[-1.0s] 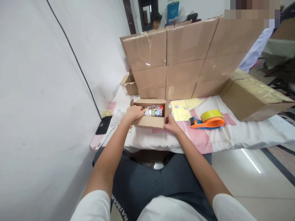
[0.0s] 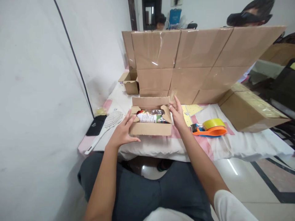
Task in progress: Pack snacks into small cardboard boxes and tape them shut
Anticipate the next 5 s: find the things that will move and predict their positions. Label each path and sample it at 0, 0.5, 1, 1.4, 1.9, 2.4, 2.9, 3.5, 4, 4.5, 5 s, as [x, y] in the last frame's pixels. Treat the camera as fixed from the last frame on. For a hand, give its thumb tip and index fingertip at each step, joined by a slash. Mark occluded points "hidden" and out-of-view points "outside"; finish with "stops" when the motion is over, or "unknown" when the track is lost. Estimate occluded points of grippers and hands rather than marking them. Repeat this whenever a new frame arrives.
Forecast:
small cardboard box with glossy taped flaps: [151, 118] [152, 121] [153, 119] [151, 120] [152, 120] [150, 119] [150, 122] [148, 120] [155, 131] outside [263, 131]
left hand: [141, 140]/[137, 115] [140, 134]/[140, 121] [130, 129]/[134, 123] [132, 116]/[128, 109] [133, 116]/[140, 110] [138, 105]/[139, 107] [136, 108]/[135, 111] [132, 114]/[132, 112] [133, 108]/[138, 109] [138, 115]/[142, 118] [153, 123]/[154, 123]
right hand: [169, 106]/[172, 96] [169, 112]/[163, 114] [171, 112]/[165, 114] [168, 113]/[165, 109] [165, 117]/[164, 108] [164, 118]/[163, 109] [166, 117]/[164, 109] [167, 117]/[165, 107] [175, 153]/[181, 129] outside [262, 143]/outside

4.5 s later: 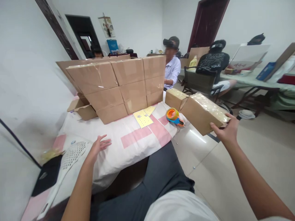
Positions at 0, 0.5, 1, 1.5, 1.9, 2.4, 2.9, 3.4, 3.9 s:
small cardboard box with glossy taped flaps: [204, 113] [186, 107] [176, 100] [174, 96] stops
orange and blue tape dispenser with yellow roll: [174, 117] [174, 117] [174, 117] [176, 119] [169, 116] [161, 110] [164, 111] stops
small cardboard box with notched flaps: [83, 109] [83, 109] [83, 109] [83, 109] [83, 109] [83, 109] [83, 109] [83, 104] [53, 116]
taped cardboard box: [175, 99] [175, 99] [167, 87] hidden hidden hidden hidden hidden hidden
left hand: [101, 135]/[108, 136] [118, 134]/[120, 134] [143, 140]/[145, 139] [143, 141]/[145, 139] [143, 142]/[145, 140] [143, 142]/[145, 140] [94, 129]/[99, 134] [88, 109]/[85, 104] [53, 131]/[50, 130]
right hand: [210, 124]/[224, 114] [185, 114]/[197, 106] [175, 103]/[185, 95] [171, 113]/[173, 109] [168, 110]/[166, 108] [157, 107]/[159, 102] [93, 140]/[97, 140] [93, 134]/[97, 136] [92, 127]/[92, 126]

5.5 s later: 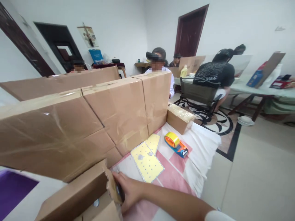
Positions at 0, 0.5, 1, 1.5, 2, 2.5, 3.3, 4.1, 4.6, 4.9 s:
small cardboard box with notched flaps: [85, 198] [87, 206] [78, 220] outside outside outside outside outside outside outside
right hand: outside/[110, 173] outside/[110, 171] [113, 220]/[111, 172] outside/[108, 175] outside/[108, 176] [115, 209]/[101, 206] outside/[100, 199] [106, 207]/[107, 178] [146, 180]/[141, 163] [170, 142]/[172, 135]

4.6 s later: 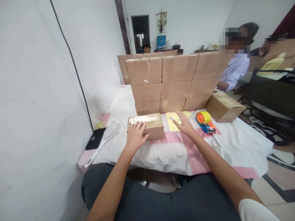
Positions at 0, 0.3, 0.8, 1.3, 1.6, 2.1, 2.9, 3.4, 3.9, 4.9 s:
orange and blue tape dispenser with yellow roll: [205, 122] [204, 121] [201, 122] [182, 131] [178, 135] [176, 132] [176, 135] stops
left hand: [149, 134]/[148, 123] [148, 133]/[148, 124] [149, 133]/[149, 125] [177, 148]/[175, 136] [180, 151]/[177, 142] [174, 142]/[175, 143] [178, 148]/[177, 150] [180, 149]/[178, 151] [182, 153]/[180, 156] [182, 158]/[181, 162]
right hand: [175, 119]/[175, 112] [201, 118]/[206, 116] [199, 117]/[201, 118] [182, 127]/[179, 126] [178, 133]/[175, 129] [173, 134]/[171, 130] [172, 133]/[172, 132] [174, 131]/[174, 130] [175, 131]/[175, 128] [175, 137]/[174, 131]

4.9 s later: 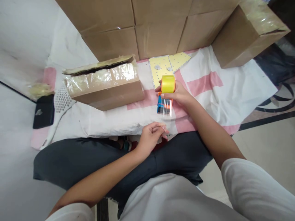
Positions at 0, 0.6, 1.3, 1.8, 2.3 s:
orange and blue tape dispenser with yellow roll: [166, 94] [166, 94] [172, 98] [177, 98] [184, 94]
strip of clear tape: [164, 120] [164, 121] [170, 129] [173, 130] [175, 129]
left hand: [167, 126]/[166, 128] [168, 129]/[166, 130] [169, 126]/[168, 131] [173, 133]/[174, 134] [173, 130]/[173, 134]
right hand: [160, 99]/[160, 88] [161, 95]/[160, 87] [193, 73]/[164, 83] [199, 73]/[177, 81] [213, 66]/[187, 82]

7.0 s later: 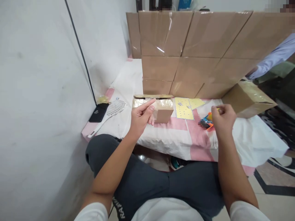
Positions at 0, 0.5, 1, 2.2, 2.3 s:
strip of clear tape: [153, 109] [149, 105] [144, 106] [147, 106] [147, 106]
left hand: [154, 106]/[157, 99] [151, 106]/[155, 99] [146, 105]/[153, 100] [148, 105]/[154, 101] [149, 106]/[152, 100]
right hand: [212, 108]/[216, 108] [150, 99]/[141, 97] [144, 96]/[143, 96] [145, 97]/[147, 96] [145, 97]/[146, 96]

